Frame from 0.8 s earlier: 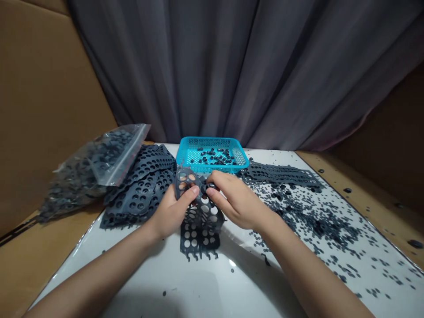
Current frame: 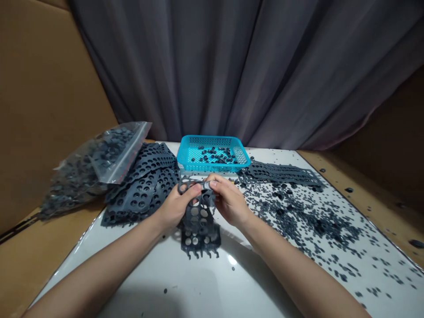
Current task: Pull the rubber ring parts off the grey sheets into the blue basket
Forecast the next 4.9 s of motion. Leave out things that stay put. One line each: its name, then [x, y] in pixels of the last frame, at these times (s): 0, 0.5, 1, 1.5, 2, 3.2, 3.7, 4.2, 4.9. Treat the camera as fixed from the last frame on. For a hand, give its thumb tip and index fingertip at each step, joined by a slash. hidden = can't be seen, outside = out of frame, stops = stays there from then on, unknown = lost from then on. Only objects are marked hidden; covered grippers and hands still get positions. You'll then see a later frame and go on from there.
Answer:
grey perforated rubber sheet: [199, 217] [200, 211] [198, 210] [200, 222] [198, 226] [208, 221] [206, 214] [203, 212] [203, 212]
small black rubber ring: hidden hidden hidden hidden hidden hidden [238, 185] [243, 185] [239, 163]
left hand: [202, 184]/[193, 199] [206, 186]/[209, 187] [202, 185]/[205, 188] [212, 201]/[214, 205] [202, 195]/[193, 209] [214, 201]/[209, 200] [207, 189]/[202, 186] [199, 180]/[194, 179] [200, 181]/[195, 180]
right hand: [211, 178]/[215, 189] [221, 147]/[222, 148] [209, 170]/[215, 173] [206, 205]/[227, 207] [222, 188]/[233, 199] [214, 197]/[228, 202] [244, 181]/[234, 197] [256, 182]/[238, 198] [247, 151]/[235, 172]

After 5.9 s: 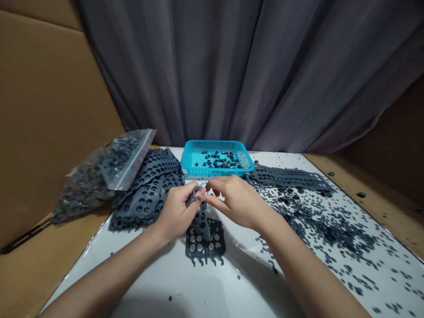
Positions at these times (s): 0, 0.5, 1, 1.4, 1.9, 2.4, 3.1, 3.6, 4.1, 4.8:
grey perforated rubber sheet: [204, 227] [205, 226] [207, 228] [202, 228] [204, 224] [204, 221] [203, 216] [205, 215] [206, 221] [262, 219]
left hand: [202, 188]/[194, 203] [200, 185]/[195, 199] [204, 185]/[203, 196] [209, 201]/[205, 198] [202, 192]/[198, 192] unknown
right hand: [204, 193]/[216, 196] [201, 201]/[212, 201] [200, 204]/[209, 199] [206, 192]/[213, 204] [206, 179]/[206, 183] [212, 171]/[219, 185] [241, 156]/[230, 182] [236, 154]/[226, 178] [197, 193]/[207, 199] [297, 140]/[282, 165]

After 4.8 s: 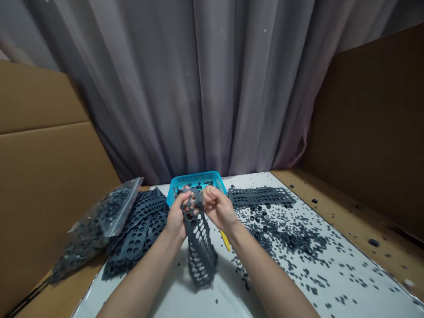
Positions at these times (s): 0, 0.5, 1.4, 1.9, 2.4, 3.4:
grey perforated rubber sheet: [199, 238] [285, 180] [263, 195] [263, 195] hidden hidden
blue plastic basket: [197, 185] [197, 185] [195, 189] [199, 187] [193, 177] [188, 178]
left hand: [193, 193]/[187, 200] [285, 148]/[281, 151] [195, 207]/[196, 201] [173, 196]/[171, 187] [149, 184]/[146, 180] [132, 190]/[130, 191]

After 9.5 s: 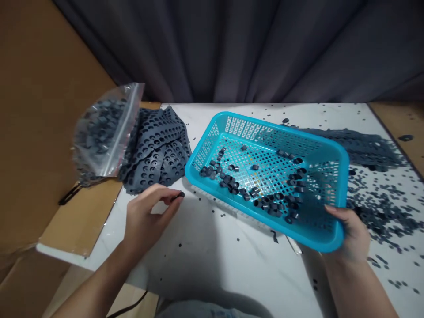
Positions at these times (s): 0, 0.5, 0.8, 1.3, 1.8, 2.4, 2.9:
blue plastic basket: [267, 179] [252, 185] [241, 189] [241, 190] [240, 189] [245, 187] [253, 187]
small black rubber ring: [181, 194] [244, 198] [266, 201] [270, 195] [269, 191] [169, 110] [221, 155]
left hand: [177, 199]/[179, 197] [237, 203]/[242, 198] [254, 203]/[264, 201] [262, 198]/[267, 194] [272, 197]/[271, 188] [174, 123]/[169, 111] [218, 159]/[218, 152]

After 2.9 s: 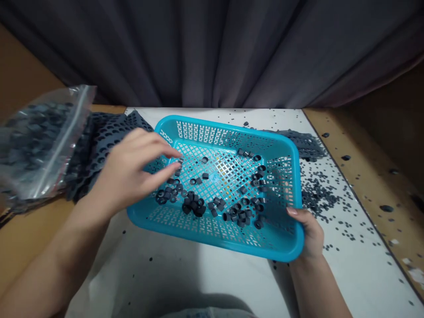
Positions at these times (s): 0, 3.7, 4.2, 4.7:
blue plastic basket: [219, 186] [216, 211] stops
left hand: [177, 164]/[178, 157] [237, 192]/[249, 169] [235, 194]/[240, 178] [221, 192]/[231, 162]
right hand: [283, 205]/[261, 187] [316, 239]/[272, 190] [318, 241]/[271, 191] [313, 239]/[269, 193]

